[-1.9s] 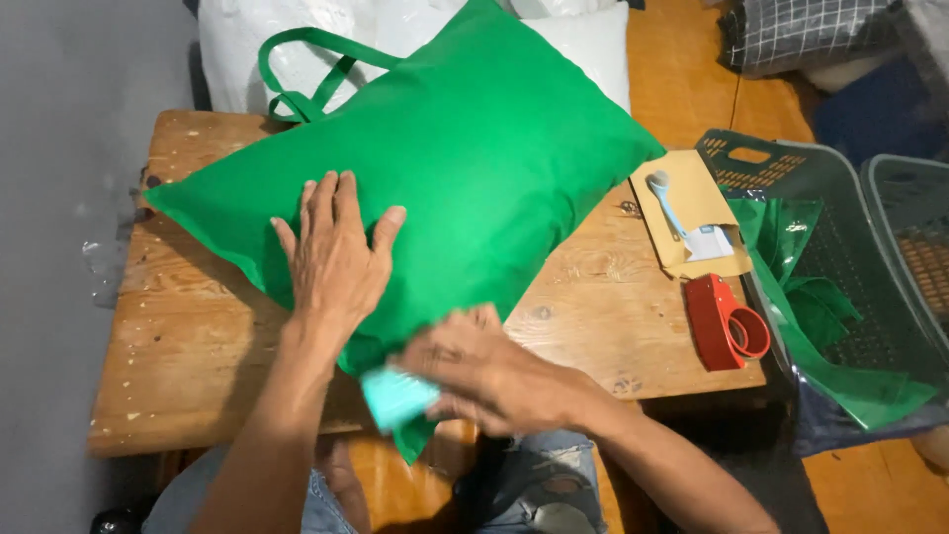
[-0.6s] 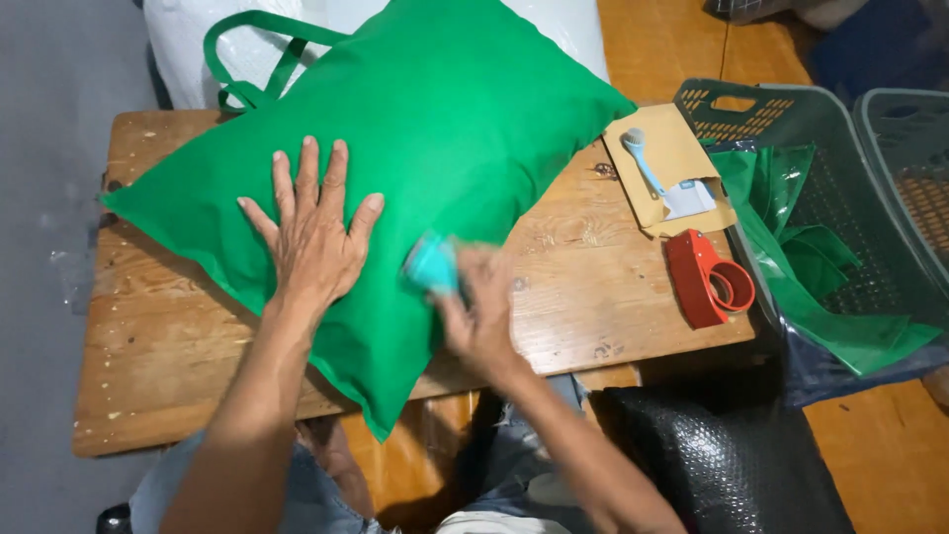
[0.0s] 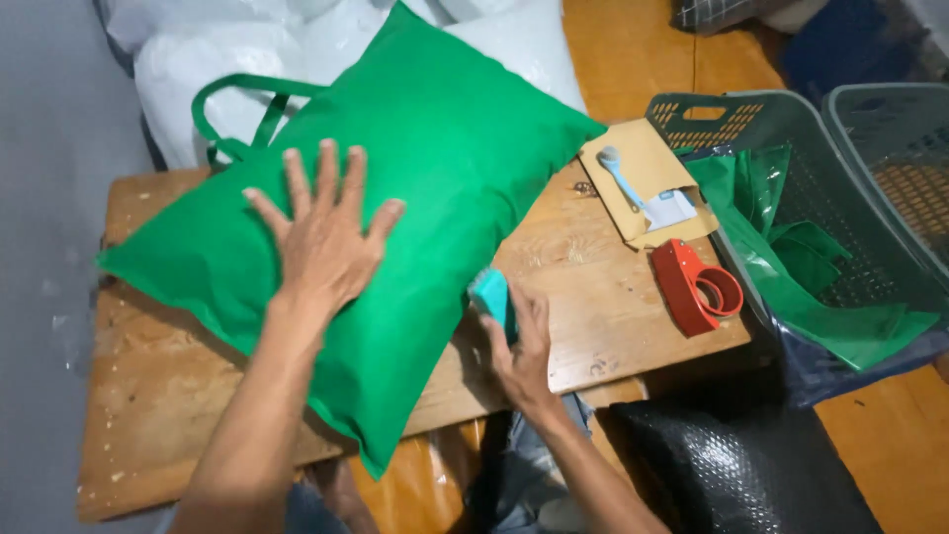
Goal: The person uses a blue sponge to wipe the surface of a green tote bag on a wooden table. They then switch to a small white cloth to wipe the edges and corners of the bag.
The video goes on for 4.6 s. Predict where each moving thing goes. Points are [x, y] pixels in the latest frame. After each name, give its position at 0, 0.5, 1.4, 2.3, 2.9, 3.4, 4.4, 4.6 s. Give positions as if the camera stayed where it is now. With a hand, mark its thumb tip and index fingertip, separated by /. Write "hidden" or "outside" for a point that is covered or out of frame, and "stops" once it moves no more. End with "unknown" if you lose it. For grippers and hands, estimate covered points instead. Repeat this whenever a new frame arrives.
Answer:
teal sponge block: [491, 298] [484, 330] [432, 284] [463, 207] [537, 250] [550, 280] [493, 239] [557, 228]
left hand: [400, 201]/[356, 147] [439, 211]/[404, 153] [422, 247]/[369, 171] [426, 313]/[372, 178] [456, 316]/[440, 230] [448, 325]/[451, 336] [420, 339]/[411, 347] [409, 342]/[405, 353]
right hand: [490, 318]/[510, 280] [478, 347]/[500, 307] [433, 308]/[452, 271] [458, 229]/[483, 194] [524, 263]/[550, 242] [543, 280]/[566, 267] [489, 243]/[475, 247] [540, 241]/[572, 221]

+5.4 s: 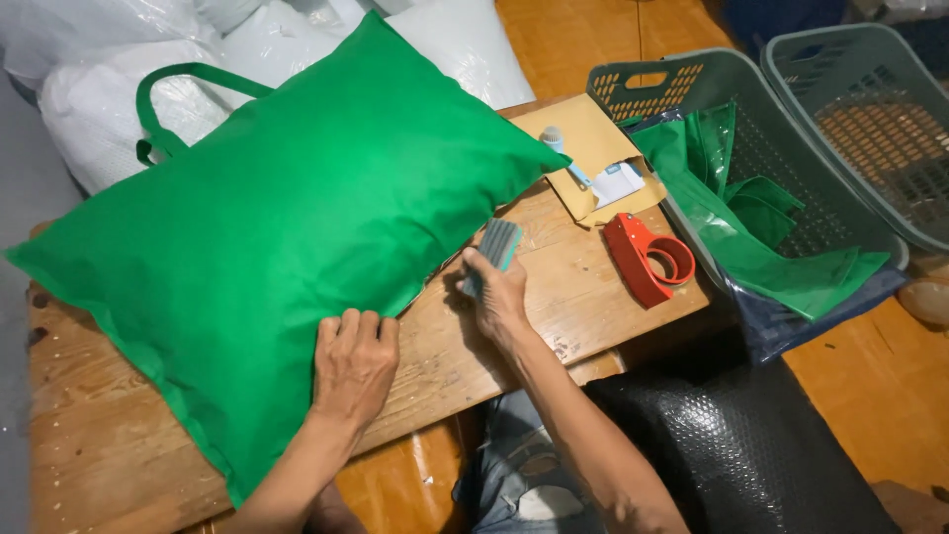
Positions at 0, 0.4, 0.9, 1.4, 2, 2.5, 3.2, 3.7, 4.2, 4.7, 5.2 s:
teal sponge block: [494, 252] [488, 247] [467, 257] [493, 277] [429, 274] [478, 244] [435, 244] [565, 241] [444, 273] [527, 284] [531, 269]
left hand: [379, 332]/[381, 343] [378, 341]/[382, 343] [381, 343]/[379, 340] [387, 320]/[392, 312] [391, 330]/[391, 332] [391, 327]/[390, 332] [395, 331]/[393, 331] [320, 360]/[350, 342] [407, 314]/[407, 321] [410, 303]/[414, 295] [414, 285]/[416, 288]
right hand: [463, 249]/[478, 250] [451, 240]/[467, 244] [424, 252]/[441, 255] [505, 261]/[495, 260] [431, 290]/[426, 257] [458, 263]/[488, 231] [408, 266]/[443, 228] [557, 240]/[599, 213] [429, 291]/[460, 241] [525, 283]/[571, 259] [530, 259]/[567, 239]

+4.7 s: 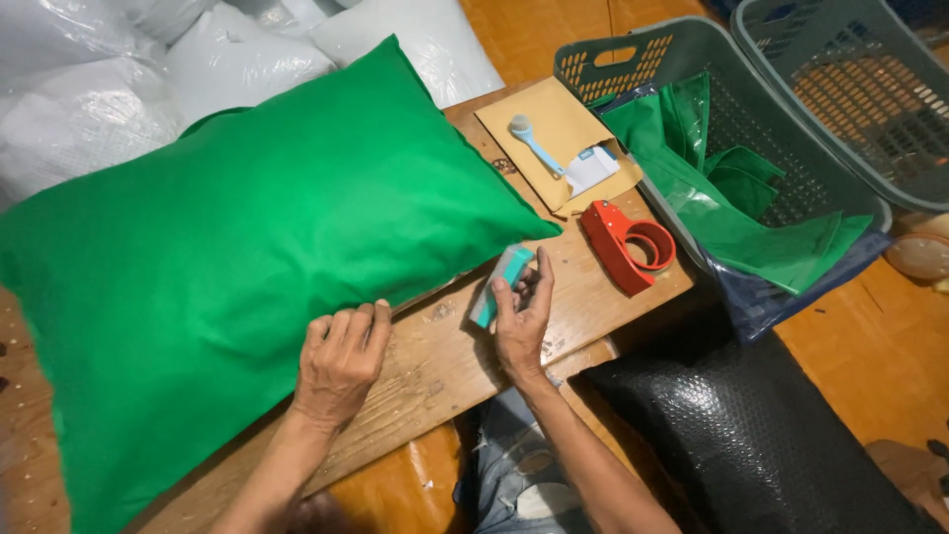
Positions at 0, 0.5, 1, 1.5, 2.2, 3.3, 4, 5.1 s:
stuffed green tote bag: [255, 260] [257, 262] [262, 251] [263, 247] [270, 242] [260, 248] [249, 261] [251, 255]
teal sponge block: [503, 283] [506, 267] [484, 224] [501, 225] [548, 243] [311, 251] [480, 151] [310, 276]
left hand: [378, 317]/[382, 308] [381, 298]/[384, 300] [381, 319]/[391, 315] [382, 317]/[385, 321] [388, 312]/[379, 331] [346, 323]/[282, 324] [328, 338]/[214, 266] [306, 336]/[204, 268]
right hand: [500, 282]/[546, 253] [503, 257]/[541, 232] [462, 238]/[474, 209] [475, 232]/[479, 207] [545, 244]/[571, 212] [302, 283]/[287, 246] [480, 156]/[485, 143] [286, 319]/[272, 277]

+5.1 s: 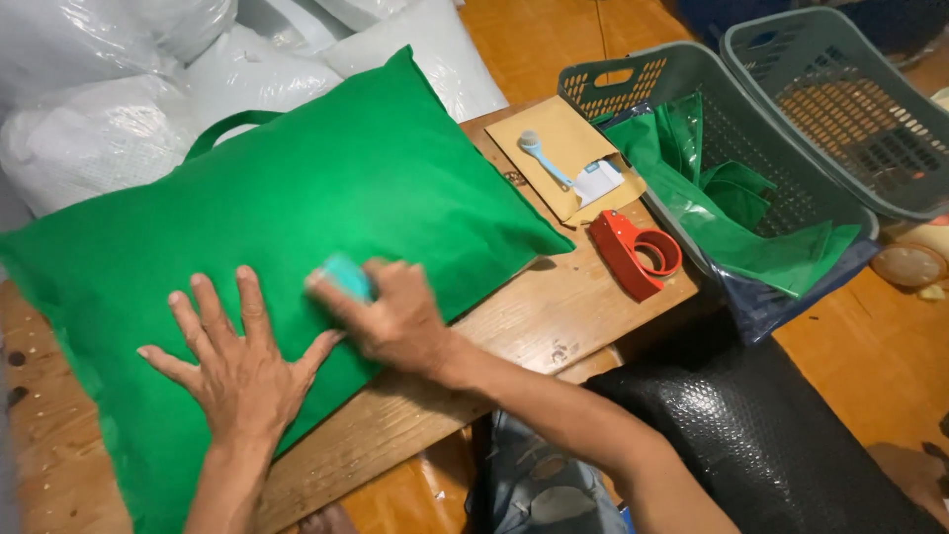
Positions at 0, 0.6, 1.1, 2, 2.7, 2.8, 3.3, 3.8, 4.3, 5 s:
stuffed green tote bag: [285, 260] [283, 267] [279, 273] [273, 258] [279, 269] [273, 265] [260, 279] [275, 299] [310, 267] [330, 251]
teal sponge block: [342, 279] [514, 199] [558, 230] [407, 265] [404, 270] [363, 288] [373, 401] [510, 300] [587, 123] [578, 143]
left hand: [335, 339]/[242, 271] [342, 339]/[247, 264] [333, 336]/[238, 259] [257, 314]/[226, 260] [171, 329]/[86, 344] [178, 329]/[85, 345] [160, 345]/[73, 365] [295, 416]/[192, 428] [413, 408]/[311, 424] [433, 376]/[368, 389]
right hand: [319, 321]/[308, 279] [504, 208]/[516, 175] [553, 233]/[567, 211] [399, 283]/[431, 236] [400, 286]/[415, 238] [356, 317]/[376, 262] [380, 429]/[386, 379] [537, 285]/[510, 282] [582, 130]/[600, 114] [549, 164]/[548, 162]

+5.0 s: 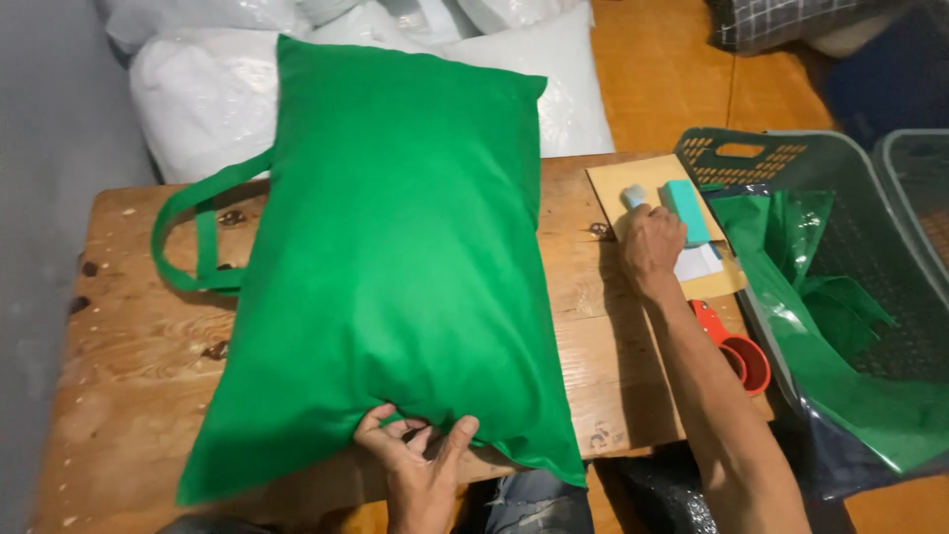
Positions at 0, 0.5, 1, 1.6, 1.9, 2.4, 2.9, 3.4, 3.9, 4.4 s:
small light-blue brush with white head: [636, 203] [503, 458] [576, 370] outside outside outside outside [345, 513] [391, 483] [442, 453]
left hand: [465, 423]/[395, 411] [293, 439]/[284, 433] [372, 453]/[378, 429] [276, 496]/[303, 480] [294, 498]/[305, 501] [296, 496]/[306, 493] [298, 491]/[305, 501] [295, 490]/[303, 491] [356, 461]/[372, 460] [356, 463]/[378, 445]
right hand: [645, 226]/[644, 223] [508, 446]/[537, 399] [592, 359]/[595, 313] outside/[371, 488] outside/[300, 512] outside outside/[322, 513] [388, 514]/[363, 492] [417, 488]/[405, 458] [464, 471]/[454, 435]

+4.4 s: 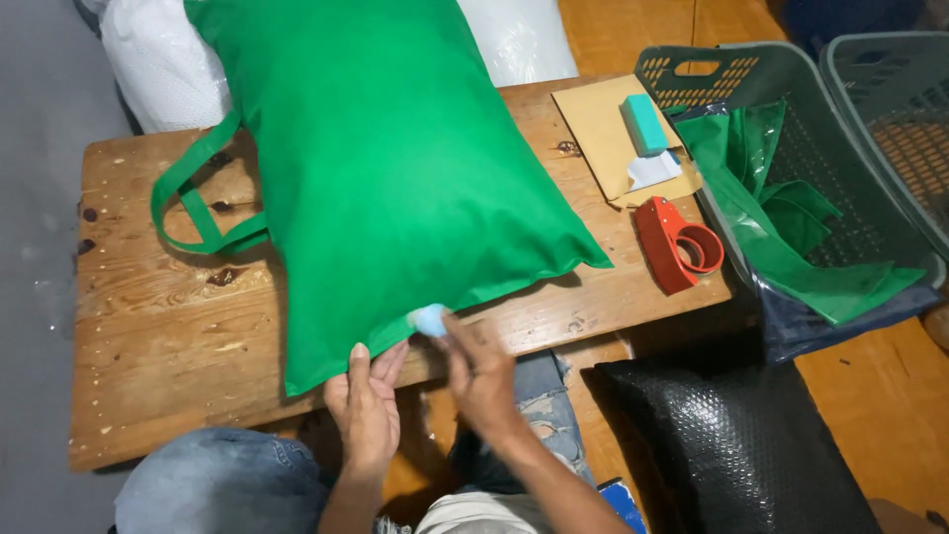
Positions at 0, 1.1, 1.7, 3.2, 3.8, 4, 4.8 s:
small light-blue brush with white head: [432, 320] [473, 311] [442, 324] [537, 306] [536, 312] [568, 310] [588, 328]
left hand: [358, 347]/[377, 336] [392, 320]/[419, 308] [407, 318]/[430, 320] [468, 300]/[485, 291] [490, 306]/[514, 310] [507, 297]/[527, 295] [505, 295]/[537, 299]
right hand: [455, 349]/[443, 315] [483, 334]/[485, 306] [456, 347]/[453, 318] [540, 331]/[548, 304] [537, 337]/[545, 313] [572, 334]/[580, 311] [591, 345]/[595, 318]

